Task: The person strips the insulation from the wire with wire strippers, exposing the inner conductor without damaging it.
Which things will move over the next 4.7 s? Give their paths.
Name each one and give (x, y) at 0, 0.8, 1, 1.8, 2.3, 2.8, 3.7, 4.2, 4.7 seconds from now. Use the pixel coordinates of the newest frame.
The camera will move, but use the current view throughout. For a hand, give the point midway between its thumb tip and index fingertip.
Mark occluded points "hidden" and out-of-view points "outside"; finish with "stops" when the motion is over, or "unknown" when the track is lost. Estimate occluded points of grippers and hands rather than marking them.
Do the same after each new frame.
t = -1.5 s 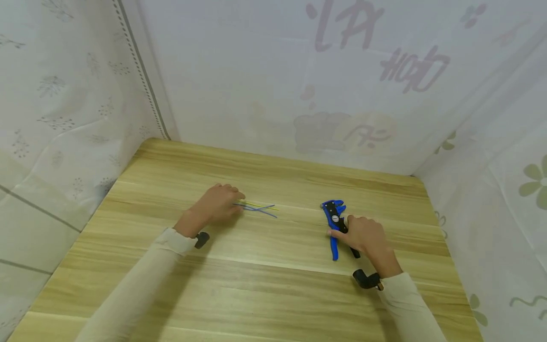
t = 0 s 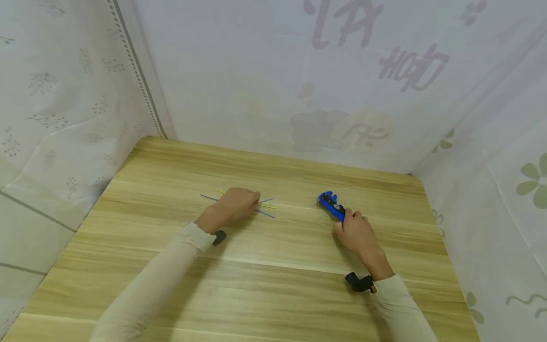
blue and black wire stripper: (338, 212) (318, 200) (316, 201) (314, 201) (315, 201) (314, 208) stops
shorter bent blue wire: (249, 204) (257, 187) (262, 185) (277, 181) (278, 182) (278, 185) stops
left hand: (248, 206) (259, 188) (263, 186) (273, 183) (274, 184) (275, 187) stops
right hand: (339, 219) (307, 213) (302, 215) (297, 214) (298, 215) (297, 223) stops

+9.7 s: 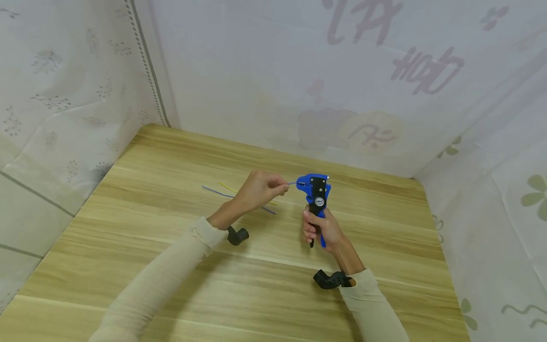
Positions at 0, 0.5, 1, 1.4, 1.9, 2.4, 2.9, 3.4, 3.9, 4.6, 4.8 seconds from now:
shorter bent blue wire: (283, 184) (281, 183) (277, 182) (274, 182) (257, 180) (255, 185) (253, 180) stops
yellow wire: (248, 195) (248, 195) (248, 195) (248, 195) (248, 195) (248, 195) (248, 195) (250, 194) (264, 184) (270, 185) (270, 184)
left hand: (281, 189) (278, 189) (277, 186) (275, 185) (267, 184) (263, 189) (254, 199) (254, 198) (264, 187) (270, 188) (269, 189)

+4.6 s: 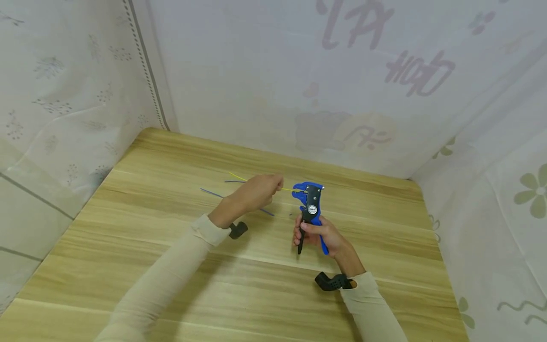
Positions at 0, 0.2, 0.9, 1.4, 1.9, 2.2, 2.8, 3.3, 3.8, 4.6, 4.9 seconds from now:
yellow wire: (268, 187) (268, 187) (269, 187) (269, 188) (268, 187) (268, 187) (262, 187) (251, 186) (248, 189) stops
left hand: (267, 191) (267, 191) (268, 191) (268, 192) (268, 192) (268, 191) (261, 192) (259, 191) (257, 196) (257, 196) (256, 206)

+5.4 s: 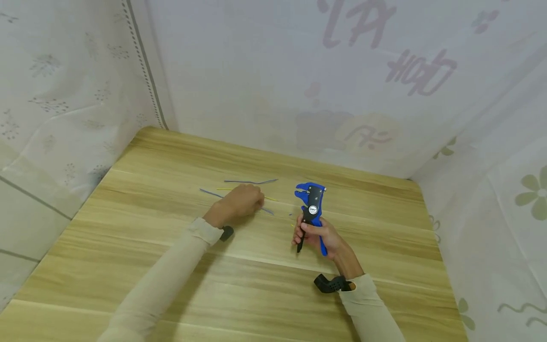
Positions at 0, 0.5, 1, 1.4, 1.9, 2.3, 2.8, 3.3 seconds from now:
longer blue wire: (237, 200) (245, 192) (256, 188) (257, 188) (259, 189) stops
left hand: (254, 206) (263, 195) (270, 190) (272, 191) stops

